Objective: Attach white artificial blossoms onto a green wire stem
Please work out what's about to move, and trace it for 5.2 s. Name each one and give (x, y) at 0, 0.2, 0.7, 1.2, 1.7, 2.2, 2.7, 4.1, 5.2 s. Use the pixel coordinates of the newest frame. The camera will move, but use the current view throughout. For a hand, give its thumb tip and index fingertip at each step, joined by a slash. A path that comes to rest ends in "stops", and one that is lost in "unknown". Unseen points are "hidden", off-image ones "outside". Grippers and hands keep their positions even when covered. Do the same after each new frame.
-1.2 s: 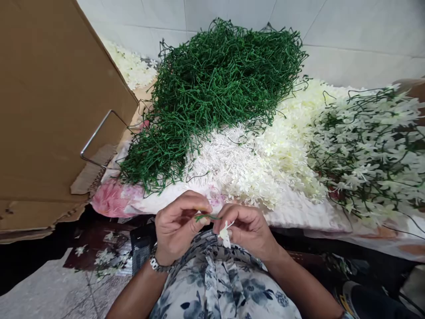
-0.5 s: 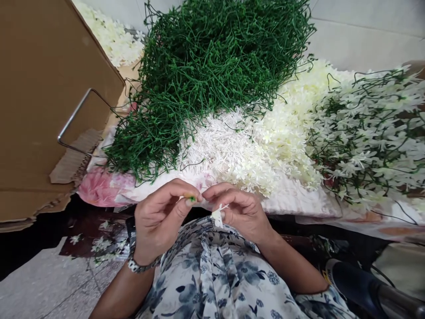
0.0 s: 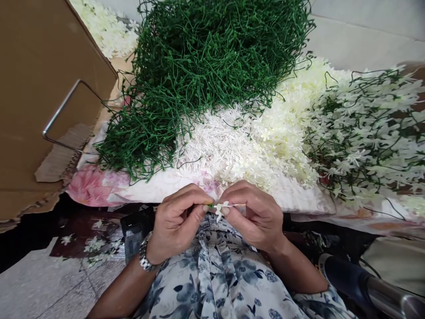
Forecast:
green wire stem: (209, 207) (210, 206) (214, 206) (216, 209) (217, 202) (214, 202) (210, 200) (209, 201) (207, 198)
white artificial blossom: (219, 211) (218, 209) (219, 209) (221, 210) (222, 203) (218, 203) (214, 201) (215, 202) (181, 200)
left hand: (208, 207)/(217, 206) (209, 205)/(218, 205) (205, 207)/(217, 205) (208, 208)/(223, 207) (212, 200)/(221, 201) (209, 199)/(218, 201) (204, 200)/(214, 206) (206, 200)/(213, 208) (201, 199)/(199, 197)
right hand: (225, 207)/(221, 209) (224, 205)/(220, 206) (224, 208)/(218, 206) (226, 208)/(221, 209) (228, 201)/(224, 194) (224, 203)/(219, 202) (220, 203)/(213, 204) (221, 203)/(212, 206) (228, 210)/(225, 214)

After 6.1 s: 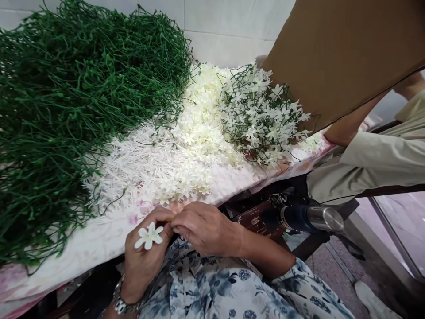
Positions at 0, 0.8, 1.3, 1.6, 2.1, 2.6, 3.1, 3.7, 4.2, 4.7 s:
green wire stem: (171, 227) (189, 214) (190, 215) (185, 217) (187, 218) (188, 221) (189, 220) (187, 221) (185, 224) (184, 227)
white artificial blossom: (149, 236) (166, 222) (164, 223) (163, 229) (167, 234) (171, 234) (179, 233) (165, 224) (169, 235) (174, 234)
white artificial blossom: hidden hidden (200, 214) (192, 215) (191, 218) (192, 220) (194, 220) (190, 219) (189, 222) (189, 223)
left hand: (175, 225)/(176, 222) (187, 213)/(186, 216) (190, 211)/(188, 215) (185, 215)/(185, 217) (184, 218)/(184, 220) (185, 219)/(189, 221) (188, 223)/(193, 225) (185, 220)/(189, 221) (183, 223)/(188, 225) (181, 226)/(188, 229)
right hand: (175, 231)/(173, 232) (220, 184)/(214, 187) (206, 211)/(204, 213) (198, 214)/(195, 216) (197, 219)/(191, 219) (198, 218)/(194, 222) (200, 218)/(195, 223) (196, 219)/(191, 222) (195, 221)/(191, 225) (196, 222)/(189, 227)

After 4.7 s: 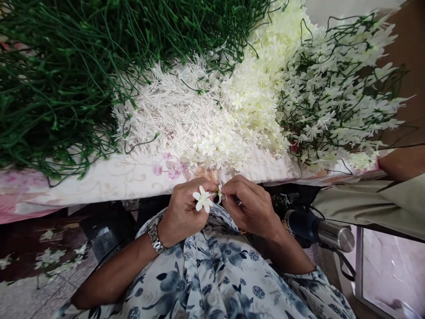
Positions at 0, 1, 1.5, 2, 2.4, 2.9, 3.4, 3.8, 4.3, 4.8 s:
green wire stem: (214, 195) (205, 193) (207, 194) (207, 195) (210, 193) (210, 196) (208, 194) stops
white artificial blossom: (203, 198) (184, 190) (185, 192) (196, 200) (191, 194) (191, 199) (196, 199) (191, 193) stops
left hand: (211, 193)/(219, 199) (208, 193)/(209, 198) (207, 194)/(209, 199) (206, 195)/(211, 199) (210, 195)/(216, 196) (211, 197)/(214, 201) (211, 195)/(215, 203) (210, 194)/(215, 196) (209, 197)/(209, 201) (210, 193)/(213, 195)
right hand: (227, 195)/(220, 198) (224, 198)/(217, 188) (222, 198)/(217, 200) (220, 194)/(215, 199) (222, 194)/(219, 196) (222, 196)/(219, 199) (218, 195)/(214, 197) (222, 194)/(217, 193) (223, 197)/(218, 185) (222, 193)/(217, 196)

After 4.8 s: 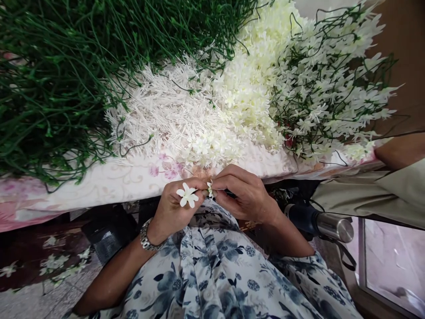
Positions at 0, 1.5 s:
green wire stem: (205, 191) (182, 180)
white artificial blossom: (187, 195) (165, 184)
white artificial blossom: (211, 190) (219, 177)
left hand: (206, 192)/(209, 193) (182, 178)/(195, 182)
right hand: (217, 190)/(212, 193) (226, 181)/(218, 174)

